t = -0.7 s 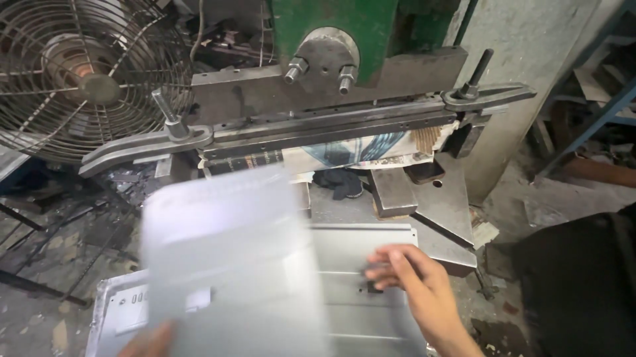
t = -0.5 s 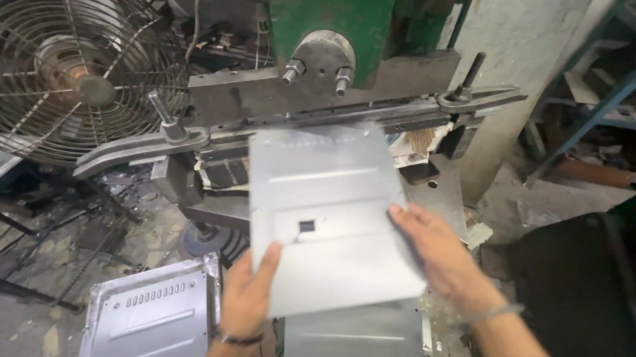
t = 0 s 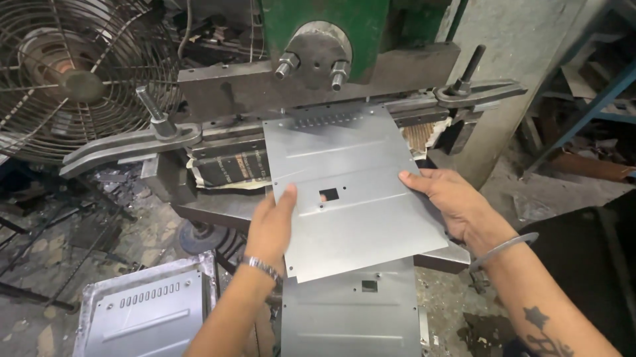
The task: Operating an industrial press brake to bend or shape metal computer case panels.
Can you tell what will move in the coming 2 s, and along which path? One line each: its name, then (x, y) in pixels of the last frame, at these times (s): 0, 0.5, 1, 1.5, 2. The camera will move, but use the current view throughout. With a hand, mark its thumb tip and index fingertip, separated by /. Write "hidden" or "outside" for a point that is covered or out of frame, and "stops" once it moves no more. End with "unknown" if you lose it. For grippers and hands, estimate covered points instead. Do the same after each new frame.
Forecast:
gray metal case panel: (353, 191) (352, 192) (339, 229) (280, 274) (341, 196)
left hand: (292, 187)/(303, 188) (291, 176)/(303, 178) (272, 191)/(279, 211) (363, 238)/(322, 246) (330, 192)/(328, 166)
right hand: (402, 174)/(394, 184) (403, 174)/(396, 185) (407, 216)/(392, 220) (334, 282)/(329, 272) (394, 198)/(381, 204)

